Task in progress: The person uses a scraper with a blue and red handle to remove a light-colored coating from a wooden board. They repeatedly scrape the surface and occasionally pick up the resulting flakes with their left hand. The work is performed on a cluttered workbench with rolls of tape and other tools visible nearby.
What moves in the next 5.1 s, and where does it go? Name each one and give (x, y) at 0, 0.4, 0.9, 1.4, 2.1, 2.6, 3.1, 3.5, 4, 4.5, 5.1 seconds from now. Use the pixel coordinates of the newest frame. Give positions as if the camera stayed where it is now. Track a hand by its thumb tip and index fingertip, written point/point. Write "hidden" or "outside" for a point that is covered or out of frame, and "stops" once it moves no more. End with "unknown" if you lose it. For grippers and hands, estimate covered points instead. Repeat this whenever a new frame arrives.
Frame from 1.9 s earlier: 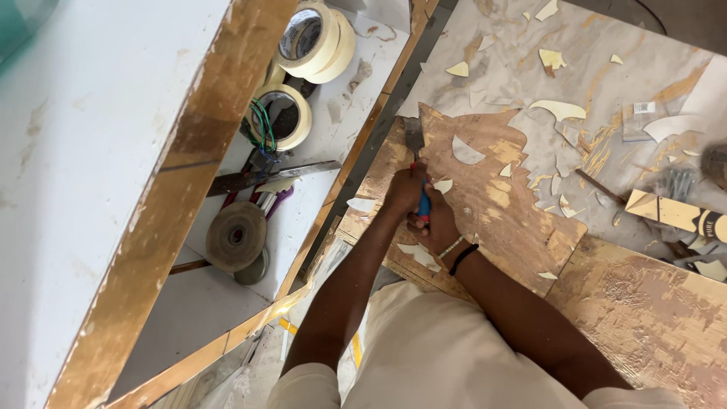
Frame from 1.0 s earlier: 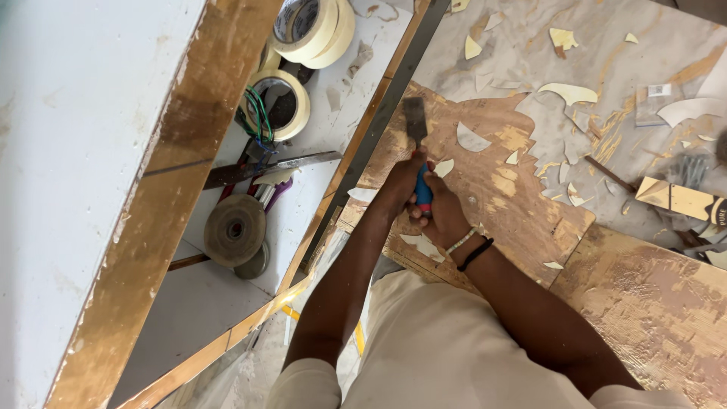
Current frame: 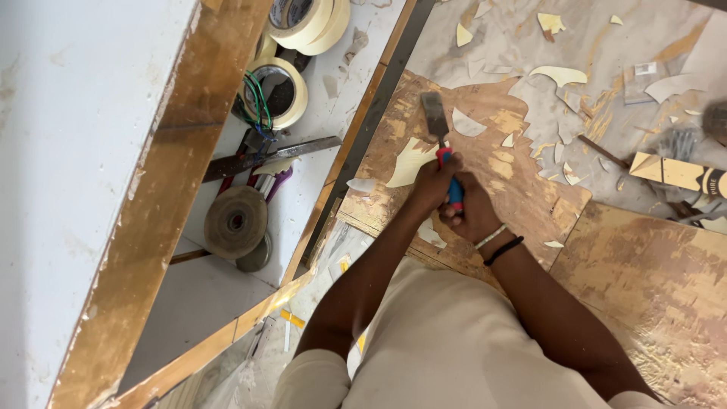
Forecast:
scraper with blue and red handle: (443, 150) (430, 155) (431, 153) (457, 152) (460, 148) (475, 170) (471, 157) (457, 152) (511, 100) (471, 141) (450, 141)
left hand: (458, 156)/(457, 176) (435, 161)/(447, 175) (435, 160)/(449, 174) (452, 156)/(469, 169) (460, 156)/(473, 173) (479, 177)/(497, 194) (470, 162)/(488, 178) (453, 154)/(470, 171) (510, 102)/(521, 123) (475, 144)/(485, 165) (451, 139)/(460, 160)
right hand: (458, 171)/(449, 187) (436, 179)/(430, 182) (434, 184)/(430, 181) (458, 173)/(448, 177) (470, 174)/(458, 184) (490, 198)/(476, 198) (488, 183)/(475, 180) (467, 181)/(456, 178) (516, 135)/(505, 136) (483, 174)/(472, 174) (458, 169)/(456, 175)

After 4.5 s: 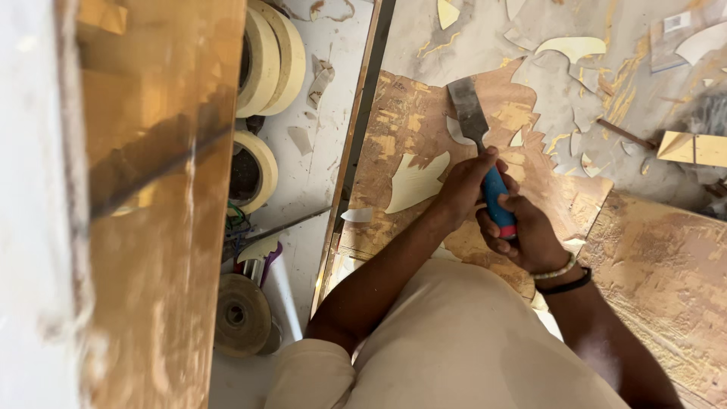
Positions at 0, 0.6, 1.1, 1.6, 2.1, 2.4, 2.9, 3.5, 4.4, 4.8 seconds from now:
scraper with blue and red handle: (483, 151) (457, 155) (449, 147) (452, 157) (452, 157) (452, 152) (451, 138) (508, 141) (431, 154) (425, 146)
left hand: (488, 152)/(501, 171) (458, 151)/(472, 173) (456, 144)/(461, 170) (467, 148)/(445, 161) (457, 167)/(468, 179) (450, 154)/(463, 169) (448, 134)/(462, 155) (513, 157)/(512, 169) (426, 161)/(445, 167) (414, 153)/(439, 160)
right hand: (504, 197)/(490, 197) (473, 194)/(471, 199) (455, 177)/(441, 192) (469, 183)/(450, 202) (467, 190)/(454, 196) (470, 176)/(449, 183) (466, 155)/(455, 173) (516, 193)/(507, 189) (443, 185)/(440, 185) (432, 178)/(425, 184)

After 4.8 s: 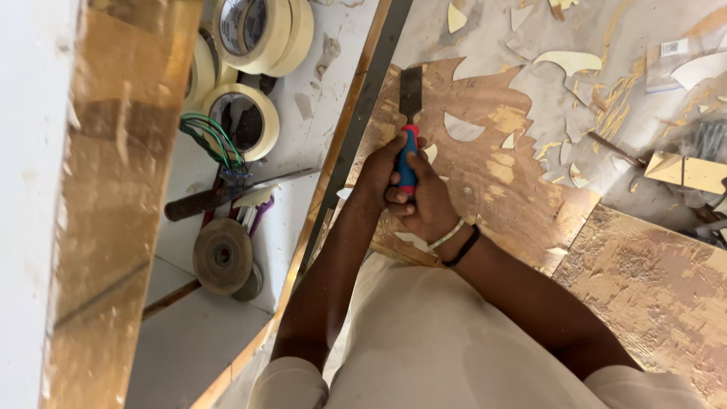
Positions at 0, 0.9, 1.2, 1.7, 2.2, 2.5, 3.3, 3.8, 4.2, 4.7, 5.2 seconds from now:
scraper with blue and red handle: (410, 128) (413, 131) (403, 135) (432, 115) (415, 145) (415, 142) (441, 98) (421, 149) (418, 140) (421, 131) (427, 134)
left hand: (400, 135)/(423, 146) (403, 137)/(412, 153) (404, 192)/(389, 168) (476, 175)/(485, 140) (419, 199)/(393, 181) (399, 172)/(421, 186) (448, 137)/(435, 144) (416, 178)/(416, 195) (413, 163)/(419, 182) (415, 158)/(421, 172) (433, 165)/(431, 174)
right hand: (412, 155)/(405, 161) (417, 148)/(403, 167) (407, 149)/(394, 165) (450, 111)/(432, 104) (422, 153)/(408, 162) (419, 146)/(400, 160) (450, 105)/(429, 120) (423, 157)/(406, 171) (421, 143)/(406, 160) (425, 135)/(408, 153) (432, 139)/(415, 156)

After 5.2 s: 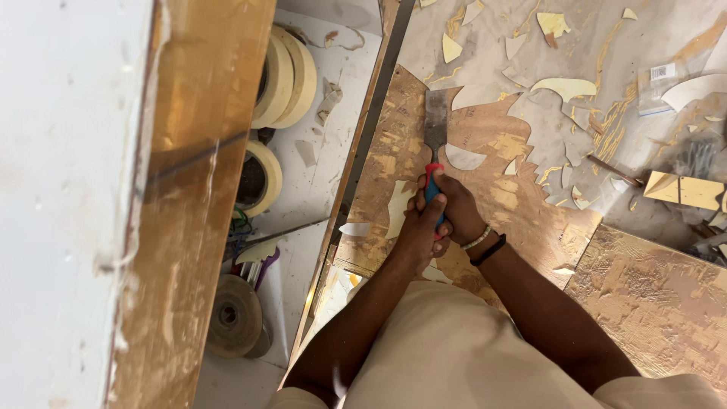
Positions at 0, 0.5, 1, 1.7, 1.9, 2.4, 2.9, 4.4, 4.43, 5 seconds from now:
scraper with blue and red handle: (434, 165) (438, 162) (433, 166) (435, 156) (436, 160) (443, 154) (441, 186) (520, 268) stops
left hand: (443, 198)/(441, 205) (453, 200)/(450, 211) (437, 192)/(438, 203) (422, 171)/(441, 185) (423, 173)/(443, 192) (454, 170)/(458, 188) (431, 192)/(445, 214) (501, 274)/(504, 302) (502, 275)/(506, 303) (508, 274)/(508, 311)
right hand: (440, 170)/(422, 186) (448, 169)/(430, 186) (437, 163)/(422, 182) (432, 167)/(430, 182) (433, 162)/(427, 184) (456, 156)/(437, 168) (443, 188)/(437, 210) (519, 272)/(495, 276) (520, 271)/(496, 276) (516, 274)/(504, 285)

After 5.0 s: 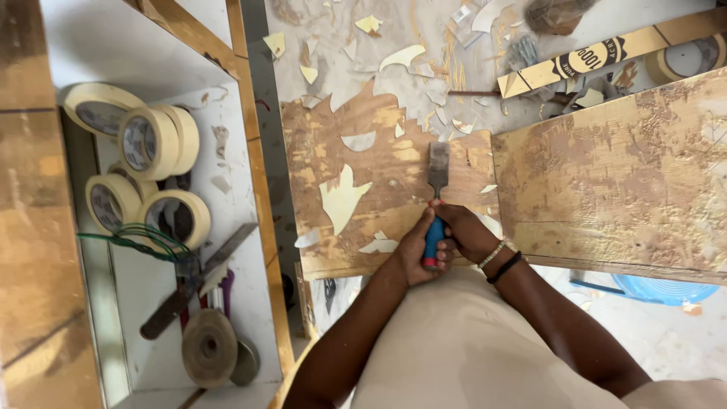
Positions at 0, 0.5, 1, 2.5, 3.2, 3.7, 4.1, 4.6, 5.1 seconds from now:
scraper with blue and red handle: (436, 201) (440, 195) (448, 204) (457, 187) (450, 186) (456, 162) (453, 184) (444, 182) (448, 180)
left hand: (428, 206)/(444, 234) (430, 202)/(447, 228) (435, 190)/(452, 214) (462, 213)/(463, 222) (452, 207)/(449, 217) (453, 160)/(457, 171) (444, 232)/(435, 226) (463, 244)/(436, 203) (453, 246)/(436, 210)
right hand: (437, 203)/(434, 217) (449, 199)/(452, 225) (452, 192)/(444, 205) (461, 196)/(445, 203) (450, 193)/(438, 200) (460, 157)/(456, 168) (452, 187)/(438, 195) (439, 186)/(424, 196) (443, 182)/(431, 191)

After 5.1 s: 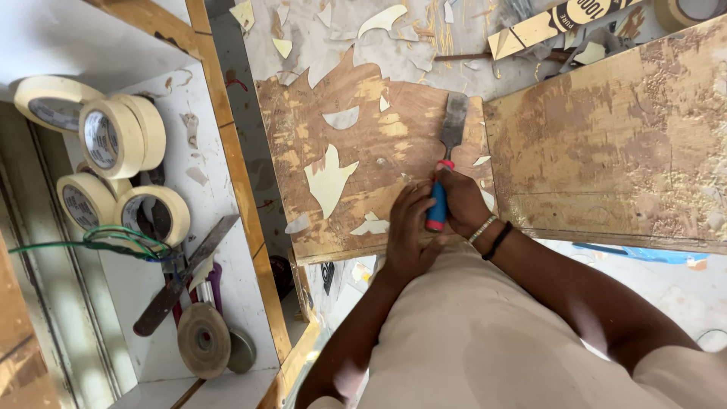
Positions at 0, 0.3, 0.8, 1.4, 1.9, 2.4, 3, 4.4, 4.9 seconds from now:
scraper with blue and red handle: (446, 161) (449, 162) (450, 164) (444, 165) (445, 167) (460, 126) (460, 172) (461, 142) (445, 143)
left hand: (449, 235)/(431, 198) (429, 264)/(400, 208) (489, 222)/(452, 172) (482, 221)/(466, 192) (454, 215)/(456, 194) (425, 165)/(449, 156) (457, 198)/(450, 179) (456, 146)/(468, 150) (440, 149)/(447, 160)
right hand: (442, 164)/(430, 174) (439, 168)/(431, 176) (453, 169)/(439, 173) (438, 200)/(438, 177) (427, 201)/(432, 188) (450, 137)/(448, 153) (465, 175)/(450, 193) (468, 147)/(446, 169) (451, 145)/(434, 162)

